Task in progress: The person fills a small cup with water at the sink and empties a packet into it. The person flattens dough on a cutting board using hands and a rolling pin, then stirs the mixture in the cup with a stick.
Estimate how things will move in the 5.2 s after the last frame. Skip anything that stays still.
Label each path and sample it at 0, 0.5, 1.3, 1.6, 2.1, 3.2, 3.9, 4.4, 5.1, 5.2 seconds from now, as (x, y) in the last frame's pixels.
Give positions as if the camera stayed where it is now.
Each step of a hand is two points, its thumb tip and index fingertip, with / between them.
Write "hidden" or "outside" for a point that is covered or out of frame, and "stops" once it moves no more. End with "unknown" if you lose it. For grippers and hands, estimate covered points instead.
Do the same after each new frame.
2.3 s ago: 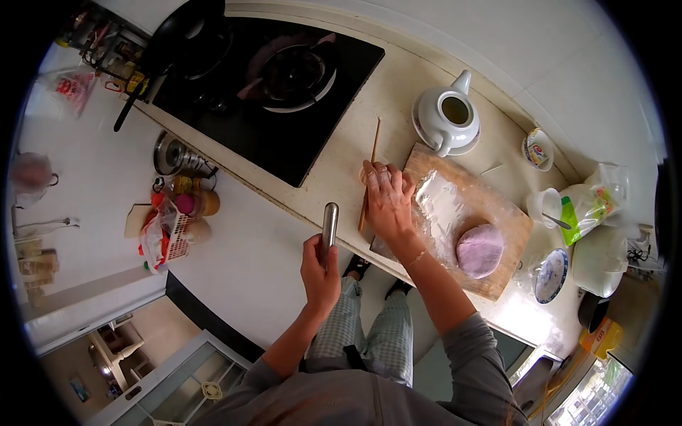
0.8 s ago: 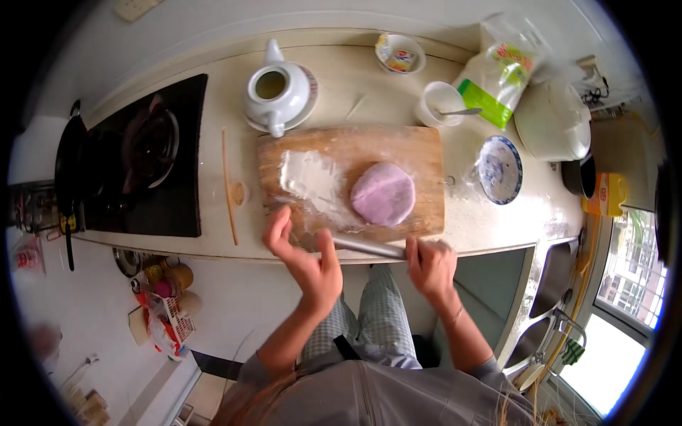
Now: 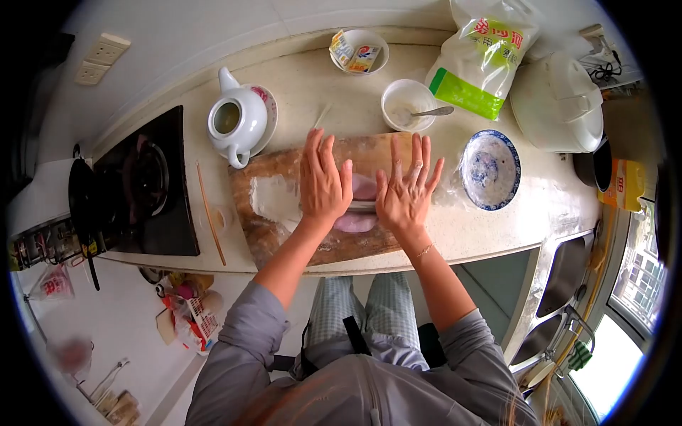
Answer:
metal rolling pin: (362, 206) (364, 213) (356, 239) (360, 252) (348, 248) (293, 182) (313, 174) (317, 175) (313, 195) (329, 198)
purple dough: (359, 204) (359, 204) (356, 221) (333, 225) (221, 251) (242, 286) (247, 271) (265, 268) (277, 254) (291, 238)
left hand: (347, 160)/(329, 134) (354, 182)/(327, 146) (357, 234)/(342, 205) (337, 226)/(322, 203) (187, 265)/(200, 240) (215, 287)/(227, 268) (237, 279)/(238, 261) (258, 275)/(257, 256) (266, 254)/(264, 238) (288, 243)/(282, 228)

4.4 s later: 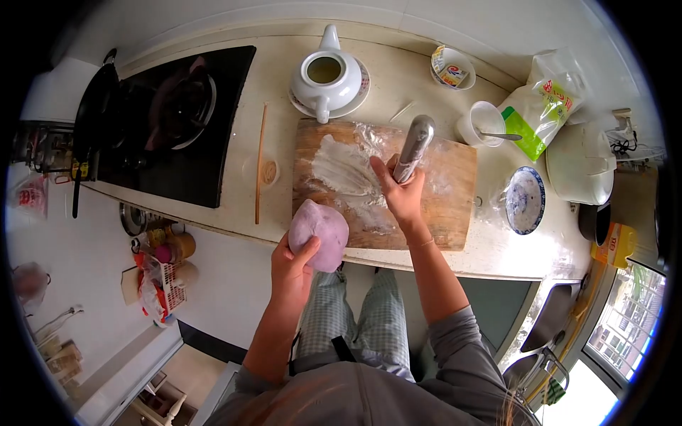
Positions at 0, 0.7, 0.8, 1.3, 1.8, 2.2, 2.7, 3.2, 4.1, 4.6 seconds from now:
metal rolling pin: (411, 152) (467, 152) (466, 163) (476, 184) (471, 193) (478, 203) (473, 207) (467, 208) (487, 201) (424, 192)
purple dough: (319, 234) (341, 221) (362, 208) (399, 174) (387, 185) (387, 193) (368, 178) (374, 199) (418, 180) (411, 200)
left hand: (316, 239)/(312, 219) (339, 215)/(331, 200) (366, 209)/(355, 195) (406, 201)/(415, 178) (421, 179)/(423, 145) (382, 188)/(380, 152) (372, 200)/(374, 190) (407, 163)/(409, 127) (409, 202)/(421, 195) (416, 163)/(407, 139)
right hand: (373, 162)/(387, 176) (499, 122)/(456, 156) (494, 136)/(456, 166) (488, 159)/(467, 165) (481, 169)/(462, 174) (492, 175)/(471, 181) (488, 180)/(466, 187) (481, 180)/(460, 187) (485, 204)/(481, 200) (428, 182)/(428, 162)

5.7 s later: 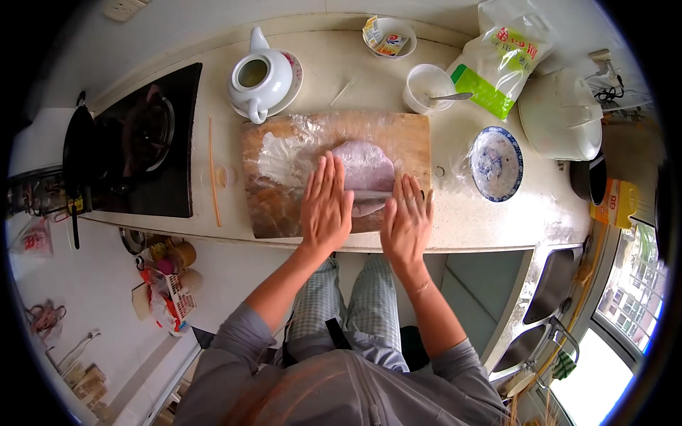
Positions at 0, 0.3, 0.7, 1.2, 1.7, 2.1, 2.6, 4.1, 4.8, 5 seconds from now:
metal rolling pin: (369, 196) (365, 178) (365, 190) (365, 215) (358, 195) (359, 168) (357, 139) (432, 153) (402, 135) (404, 136)
purple dough: (361, 177) (361, 177) (361, 177) (361, 177) (361, 177) (361, 177) (361, 177) (356, 162) (355, 171) (352, 171)
left hand: (351, 190)/(335, 156) (341, 139)/(311, 107) (345, 169)/(325, 137) (346, 223)/(333, 191) (317, 206)/(316, 184) (343, 144)/(325, 112) (348, 94)/(341, 74) (350, 201)/(348, 195) (391, 163)/(376, 120) (352, 135)/(337, 101)
right hand: (389, 203)/(402, 177) (389, 156)/(404, 121) (390, 180)/(405, 145) (384, 221)/(397, 194) (393, 199)/(403, 177) (383, 148)/(399, 117) (367, 102)/(372, 86) (445, 185)/(456, 172) (420, 164)/(432, 155) (420, 167)/(430, 161)

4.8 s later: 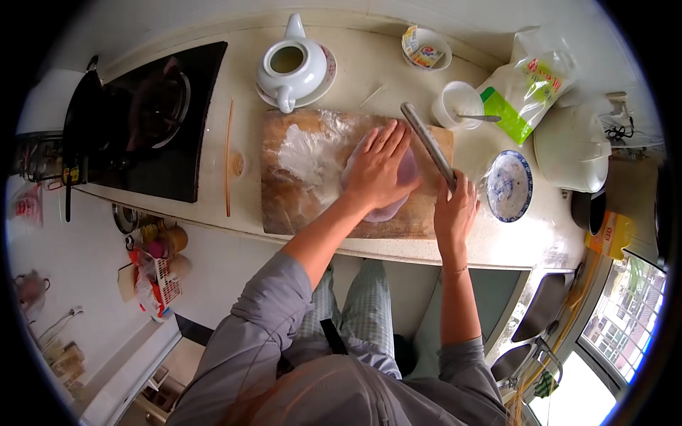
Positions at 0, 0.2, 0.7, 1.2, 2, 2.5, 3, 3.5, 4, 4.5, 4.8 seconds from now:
metal rolling pin: (429, 147) (433, 150) (435, 145) (425, 146) (403, 134) (401, 158) (407, 173) (409, 220) (479, 218) (426, 187) (417, 184)
purple dough: (382, 177) (380, 177) (382, 176) (380, 174) (380, 174) (380, 174) (379, 180) (381, 175) (407, 150) (373, 181) (373, 181)
left hand: (417, 173)/(408, 128) (385, 140)/(374, 104) (417, 146)/(406, 110) (377, 97)/(349, 72) (401, 96)/(392, 64) (392, 131)/(382, 94) (395, 162)/(410, 132) (412, 158)/(410, 147) (411, 171)/(425, 157) (388, 185)/(389, 178) (397, 152)/(398, 115)
right hand: (444, 178)/(455, 171) (445, 181)/(453, 177) (446, 171)/(454, 172) (456, 165)/(452, 172) (413, 116)/(423, 99) (405, 153)/(432, 127) (427, 188)/(444, 165) (440, 231)/(445, 217) (526, 232)/(513, 231) (460, 199)/(454, 197) (454, 182)/(463, 177)

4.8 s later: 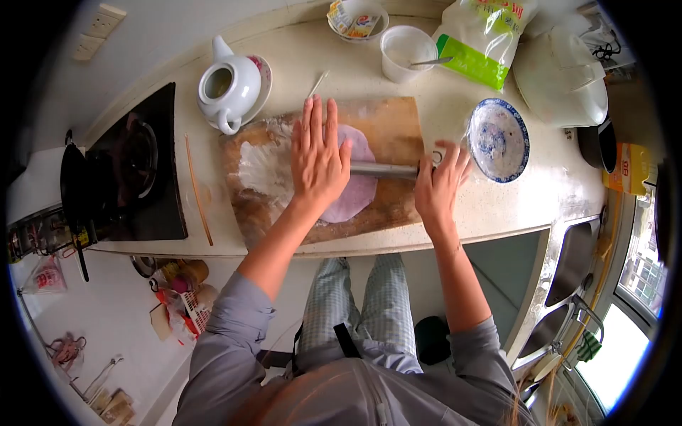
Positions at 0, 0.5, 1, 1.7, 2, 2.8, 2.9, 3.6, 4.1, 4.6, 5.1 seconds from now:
metal rolling pin: (368, 169) (366, 191) (359, 218) (423, 186) (433, 170) (389, 146) (391, 146) (370, 166) stops
purple dough: (345, 174) (345, 174) (345, 174) (338, 184) (318, 179) (308, 161) stops
wooden chopstick: (197, 192) (197, 192) (197, 192) (197, 192) (197, 192) (197, 192) (197, 192) (197, 192) (178, 185) (345, 194) (351, 203)
small clear plastic cup with tan mixture: (206, 195) (206, 195) (206, 195) (206, 195) (206, 195) (206, 195) (206, 195) (206, 195) (205, 199) (210, 192) (235, 182)
left hand: (347, 139)/(334, 100) (347, 185)/(333, 147) (344, 244)/(331, 209) (328, 168)/(319, 137) (310, 175)/(301, 148) (323, 168)/(302, 140) (334, 144)/(301, 113) (198, 233)/(172, 213) (221, 202)/(182, 187) (233, 197)/(185, 187) (258, 191)/(209, 169)
right hand: (426, 152)/(436, 143) (405, 178)/(420, 140) (391, 235)/(403, 204) (439, 237)/(445, 226) (438, 225)/(443, 217) (421, 190)/(423, 171) (414, 190)/(420, 173) (216, 214)/(195, 210) (197, 215)/(186, 210) (376, 195)/(362, 196) (376, 221)/(369, 216)

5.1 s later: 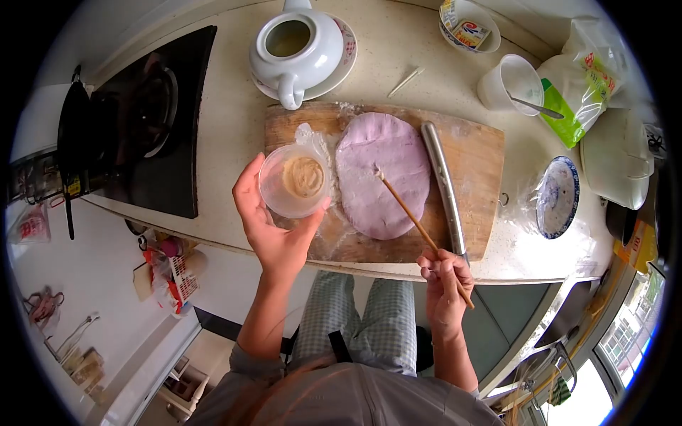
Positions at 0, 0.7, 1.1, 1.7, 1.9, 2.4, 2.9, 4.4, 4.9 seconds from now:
wooden chopstick: (424, 235) (412, 241) (415, 287) (412, 325) (442, 350) outside (516, 403) (522, 387) (524, 388)
small clear plastic cup with tan mixture: (294, 181) (318, 201) (343, 228) (356, 244) (370, 263) (549, 403) (518, 415) (528, 401) (527, 402)
left hand: (322, 199)/(260, 156) (339, 222)/(295, 175) (351, 244)/(325, 198) (363, 254)/(336, 223) (373, 266)/(350, 241) (529, 403)/(575, 396) (509, 418)/(527, 412) (522, 403)/(534, 397) (521, 405)/(534, 398)
right hand: (446, 262)/(439, 254) (441, 268)/(428, 264) (475, 306)/(442, 299) (438, 334)/(427, 324) (469, 361)/(450, 348) outside (516, 403)/(514, 401) (533, 379)/(532, 378) (534, 380)/(533, 379)

